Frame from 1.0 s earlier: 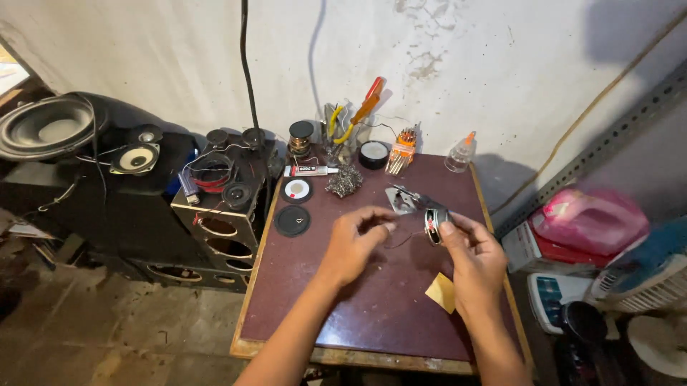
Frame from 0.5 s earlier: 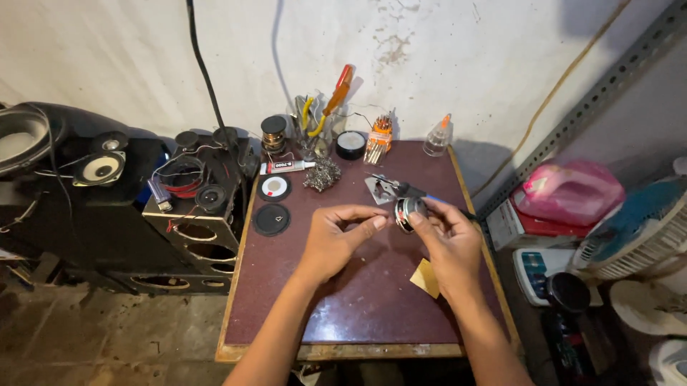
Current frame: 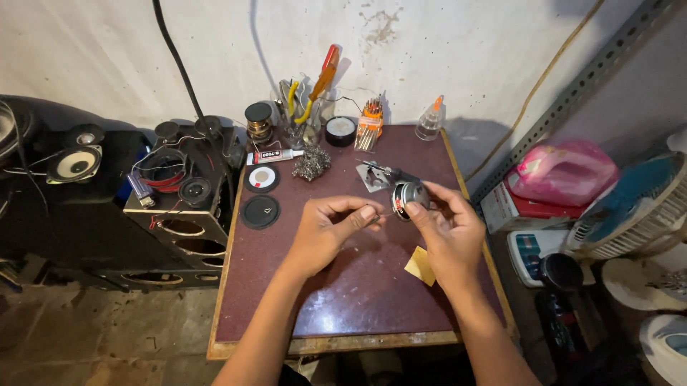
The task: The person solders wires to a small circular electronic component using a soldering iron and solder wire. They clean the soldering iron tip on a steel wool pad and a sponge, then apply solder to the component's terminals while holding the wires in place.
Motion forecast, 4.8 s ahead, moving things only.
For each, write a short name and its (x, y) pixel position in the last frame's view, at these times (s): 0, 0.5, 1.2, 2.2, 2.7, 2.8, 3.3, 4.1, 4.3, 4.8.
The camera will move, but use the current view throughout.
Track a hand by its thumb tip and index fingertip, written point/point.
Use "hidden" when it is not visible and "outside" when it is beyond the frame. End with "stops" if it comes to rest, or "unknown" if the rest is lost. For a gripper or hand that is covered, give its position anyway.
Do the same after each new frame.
small round speaker driver: (408, 199) (410, 200) (407, 203) (402, 208) (405, 210) (405, 213) (417, 233) (420, 244) stops
thin black wire: (383, 217) (369, 244) (385, 220) (381, 215) (384, 223) (385, 225) (388, 235) (386, 242) (385, 243) (387, 248)
left hand: (376, 209)/(383, 206) (382, 229)/(387, 221) (378, 213)/(384, 213) (376, 209)/(386, 197) (373, 206)/(375, 188) (371, 204)/(371, 181) (407, 242)/(407, 224) (413, 251)/(412, 234) (413, 252)/(412, 236) (414, 257)/(411, 241)
right hand: (409, 205)/(425, 186) (405, 208)/(425, 185) (404, 212)/(427, 186) (403, 210)/(416, 194) (406, 209)/(422, 200) (407, 207)/(419, 204) (420, 220)/(430, 220) (426, 230)/(428, 228) (424, 231)/(425, 231) (424, 232)/(424, 235)

